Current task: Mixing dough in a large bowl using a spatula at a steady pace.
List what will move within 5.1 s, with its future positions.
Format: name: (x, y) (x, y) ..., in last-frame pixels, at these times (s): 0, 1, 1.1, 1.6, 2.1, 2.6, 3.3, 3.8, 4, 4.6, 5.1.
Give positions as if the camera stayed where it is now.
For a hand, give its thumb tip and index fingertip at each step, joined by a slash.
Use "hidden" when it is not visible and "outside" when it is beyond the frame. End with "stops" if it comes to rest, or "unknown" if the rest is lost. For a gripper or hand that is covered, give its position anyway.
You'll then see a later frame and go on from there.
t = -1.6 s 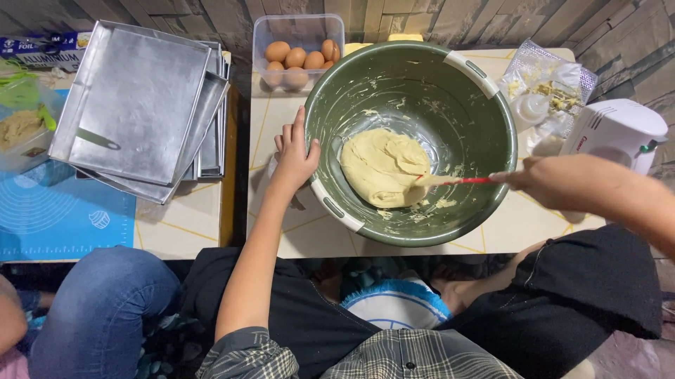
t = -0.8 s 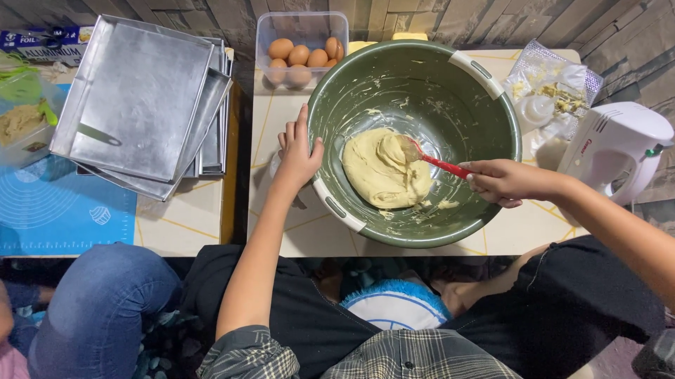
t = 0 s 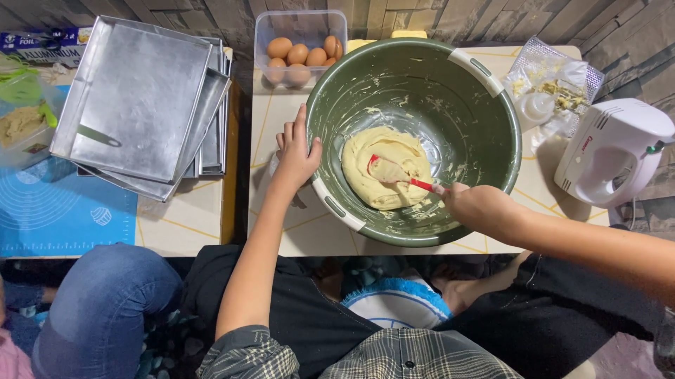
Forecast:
red-handled spatula: (409, 180) (466, 138) (464, 137) (422, 119) (389, 109) (373, 111) (387, 165) (442, 179) (475, 153) (413, 147) (419, 179)
right hand: (464, 201)/(440, 189) (514, 132)/(503, 137) (508, 131)/(499, 133) (446, 110)/(452, 117) (409, 99)/(411, 98) (404, 84)/(402, 97) (426, 175)/(417, 173) (507, 188)/(469, 177) (534, 174)/(513, 155) (438, 166)/(430, 156) (472, 202)/(451, 195)

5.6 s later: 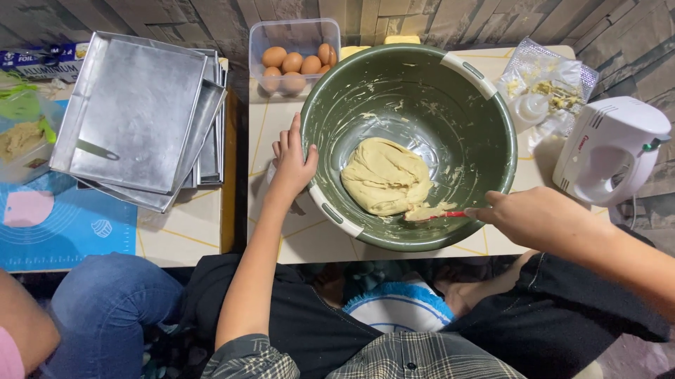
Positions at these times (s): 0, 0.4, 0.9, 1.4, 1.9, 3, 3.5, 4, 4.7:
red-handled spatula: (443, 215) (411, 208) (366, 173) (384, 143) (426, 163) (410, 175) (452, 179) (455, 199) (418, 200)
right hand: (505, 213)/(465, 206) (461, 217)/(437, 211) (424, 181)/(390, 170) (418, 149)/(414, 144) (474, 172)/(462, 155) (476, 194)/(443, 182) (523, 179)/(480, 177) (487, 201)/(492, 203) (458, 211)/(442, 205)

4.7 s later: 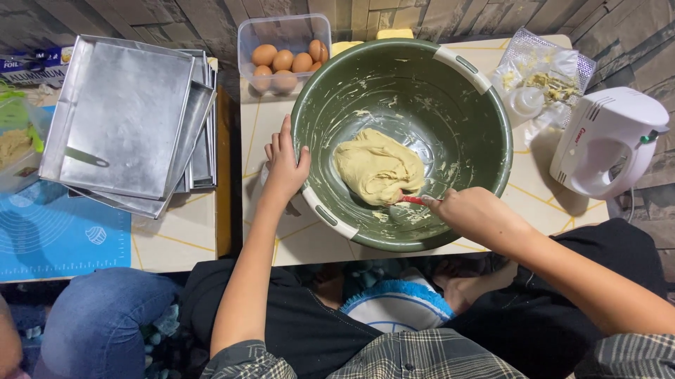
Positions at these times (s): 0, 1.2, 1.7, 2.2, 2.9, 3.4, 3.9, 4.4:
red-handled spatula: (413, 200) (358, 149) (395, 133) (421, 151) (447, 148) (386, 139) (380, 159) (421, 193)
right hand: (453, 210)/(437, 204) (399, 141)/(378, 145) (430, 134)/(420, 131) (470, 163)/(454, 159) (496, 161)/(477, 151) (427, 159)/(410, 143) (428, 180)/(402, 163) (480, 212)/(440, 192)

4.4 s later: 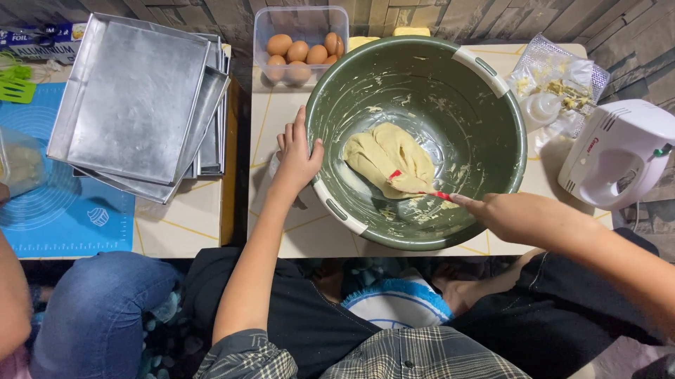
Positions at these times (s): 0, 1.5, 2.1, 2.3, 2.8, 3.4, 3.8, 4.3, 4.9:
red-handled spatula: (432, 192) (472, 192) (423, 200) (391, 192) (368, 141) (436, 128) (401, 138) (409, 176) (453, 159)
right hand: (492, 214)/(452, 192) (518, 197)/(505, 191) (466, 208)/(447, 203) (436, 196)/(417, 192) (398, 145)/(393, 142) (484, 130)/(471, 127) (447, 166)/(426, 147) (458, 206)/(438, 191) (528, 204)/(493, 171)

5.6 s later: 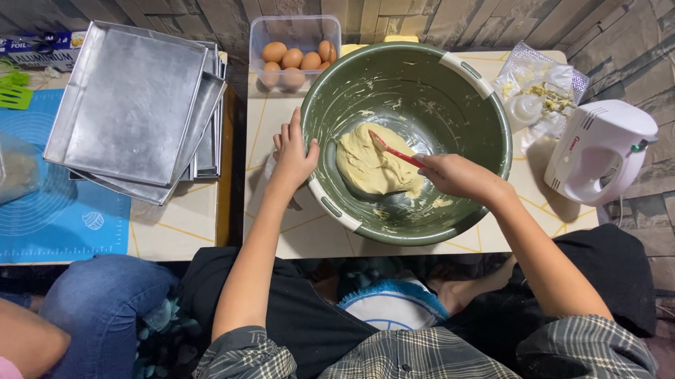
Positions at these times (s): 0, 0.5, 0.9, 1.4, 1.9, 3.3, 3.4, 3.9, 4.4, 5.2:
red-handled spatula: (399, 154) (392, 180) (420, 187) (421, 208) (373, 194) (410, 145) (417, 149) (458, 171) (435, 158) (448, 128)
large green mixing bowl: (406, 143) (407, 143) (407, 144) (408, 142) (406, 143) (407, 143) (407, 143) (438, 176) (424, 172) (402, 161)
pale yellow dough: (379, 160) (377, 161) (379, 165) (379, 167) (378, 160) (383, 162) (384, 161) (408, 187) (400, 183) (383, 170)
left hand: (313, 142)/(298, 110) (312, 142)/(298, 112) (312, 143)/(297, 112) (313, 142)/(298, 110) (312, 143)/(297, 111) (312, 145)/(297, 113) (312, 144)/(297, 113) (340, 150)/(335, 125) (328, 129)/(327, 133) (317, 165)/(298, 141)
right hand: (419, 170)/(415, 165) (440, 206)/(420, 192) (465, 201)/(454, 199) (484, 209)/(444, 208) (422, 208)/(395, 201) (466, 153)/(443, 144) (472, 159)/(451, 149) (513, 172)/(481, 163) (491, 151)/(448, 144) (506, 128)/(497, 129)

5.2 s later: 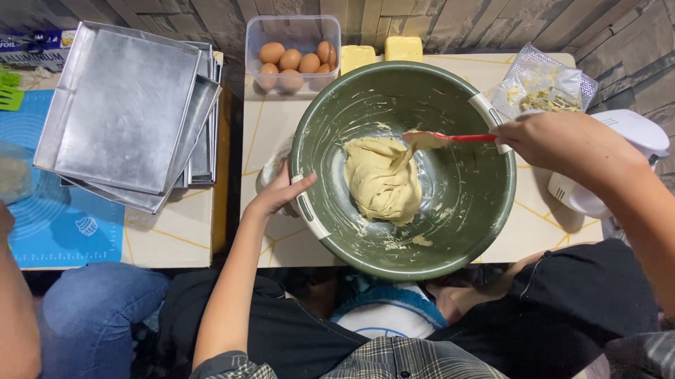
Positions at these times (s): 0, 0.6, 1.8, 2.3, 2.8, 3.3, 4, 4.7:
red-handled spatula: (451, 138) (378, 119) (371, 210) (400, 140) (427, 193) (434, 154) (383, 158) (429, 210)
pale yellow dough: (383, 180) (377, 175) (381, 195) (378, 182) (379, 183) (381, 180) (374, 183) (375, 186)
left hand: (315, 175)/(296, 147) (313, 167)/(306, 156) (308, 162)/(302, 148) stops
right hand: (513, 141)/(503, 140) (397, 107)/(406, 105) (378, 191)/(378, 181) (430, 145)/(422, 133) (497, 214)/(468, 198) (472, 149)/(463, 155) (406, 165)/(401, 158) (506, 226)/(471, 210)

